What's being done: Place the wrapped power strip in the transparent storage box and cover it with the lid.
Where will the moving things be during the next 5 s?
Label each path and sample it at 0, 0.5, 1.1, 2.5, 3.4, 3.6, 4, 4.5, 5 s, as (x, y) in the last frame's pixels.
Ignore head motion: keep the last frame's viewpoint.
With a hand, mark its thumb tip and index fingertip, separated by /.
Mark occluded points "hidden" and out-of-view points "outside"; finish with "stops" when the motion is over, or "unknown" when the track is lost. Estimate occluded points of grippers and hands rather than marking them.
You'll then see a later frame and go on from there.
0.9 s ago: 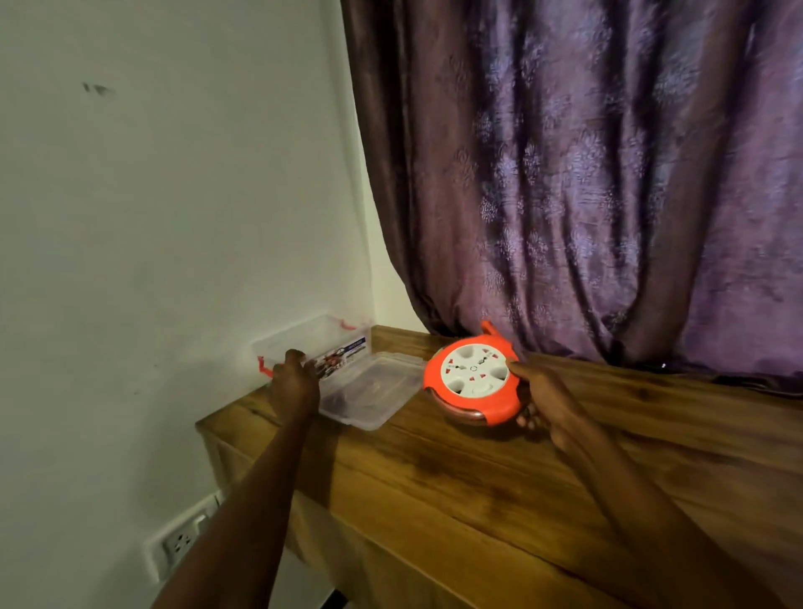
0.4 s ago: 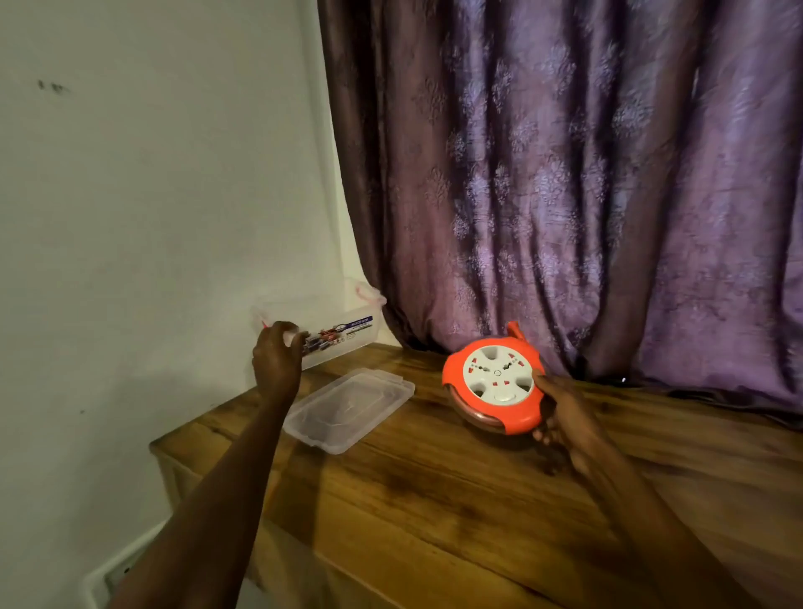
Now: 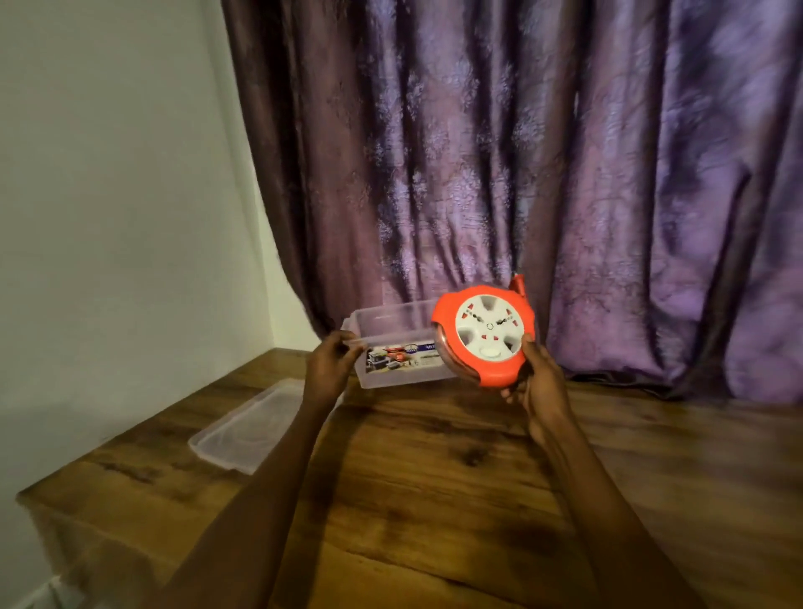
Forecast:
round orange and white power strip reel: (486, 331) (561, 316) (514, 383) (509, 400) stops
transparent storage box with label: (401, 347) (504, 396) (508, 410) stops
transparent plastic lid: (260, 426) (260, 426) (260, 426) (260, 426) (419, 327) (464, 334) (515, 334) (517, 356) (510, 375)
left hand: (360, 347)/(356, 344) (446, 382)/(445, 374) (449, 399)/(437, 378) (409, 398)/(387, 381) (425, 366)/(426, 352) (466, 376)/(467, 365) (420, 328)/(424, 307) (439, 335)/(444, 326) (439, 363)/(449, 367)
right hand: (521, 340)/(506, 343) (609, 320)/(594, 326) (526, 355)/(523, 348) (535, 361)/(524, 359) (505, 360)/(502, 313) (545, 359)/(522, 329) (589, 352)/(582, 338) (612, 351)/(601, 370) (600, 380)/(589, 391)

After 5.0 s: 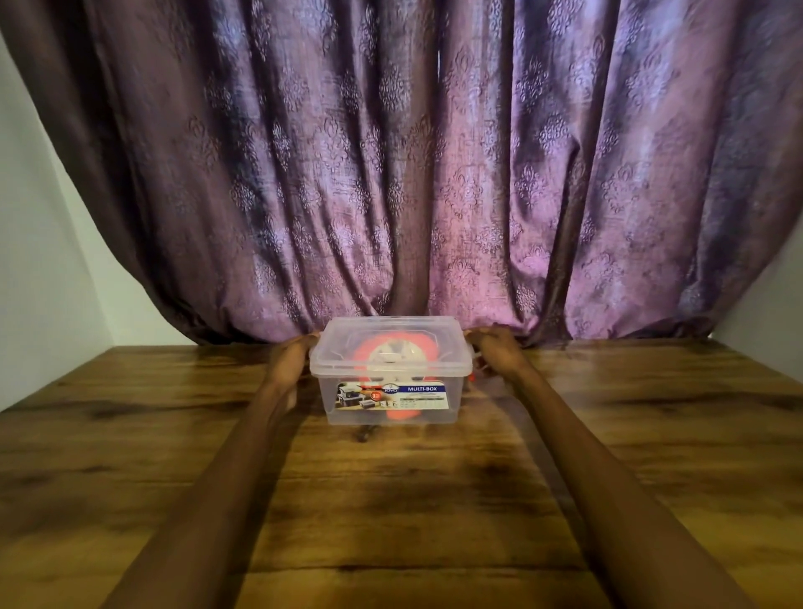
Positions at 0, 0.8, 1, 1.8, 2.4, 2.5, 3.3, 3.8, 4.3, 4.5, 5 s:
round orange and white power strip reel: (397, 368) (397, 368) (397, 368) (397, 368) (397, 368) (397, 368) (395, 368) (284, 369) (78, 390) (24, 398) outside
transparent storage box with label: (393, 380) (391, 382) (391, 382) (392, 379) (393, 379) (393, 379) (392, 381) (277, 385) (69, 409) (13, 416) outside
transparent plastic lid: (391, 345) (391, 348) (392, 347) (389, 347) (393, 346) (391, 346) (392, 348) (272, 351) (55, 376) outside outside
left hand: (320, 342)/(331, 345) (322, 344)/(337, 348) (322, 344)/(338, 346) (324, 340)/(333, 353) (332, 350)/(339, 346) (332, 353)/(337, 340) (348, 374)/(341, 357) (265, 394)/(248, 379) (56, 419)/(37, 409) (4, 417)/outside outside
right hand: (473, 339)/(464, 350) (463, 337)/(460, 357) (462, 335)/(460, 360) (450, 347)/(445, 333) (451, 349)/(451, 325) (450, 349)/(450, 326) (421, 369)/(431, 346) (333, 356)/(338, 333) (142, 379)/(159, 344) (94, 383)/(113, 345) (57, 388)/(75, 342)

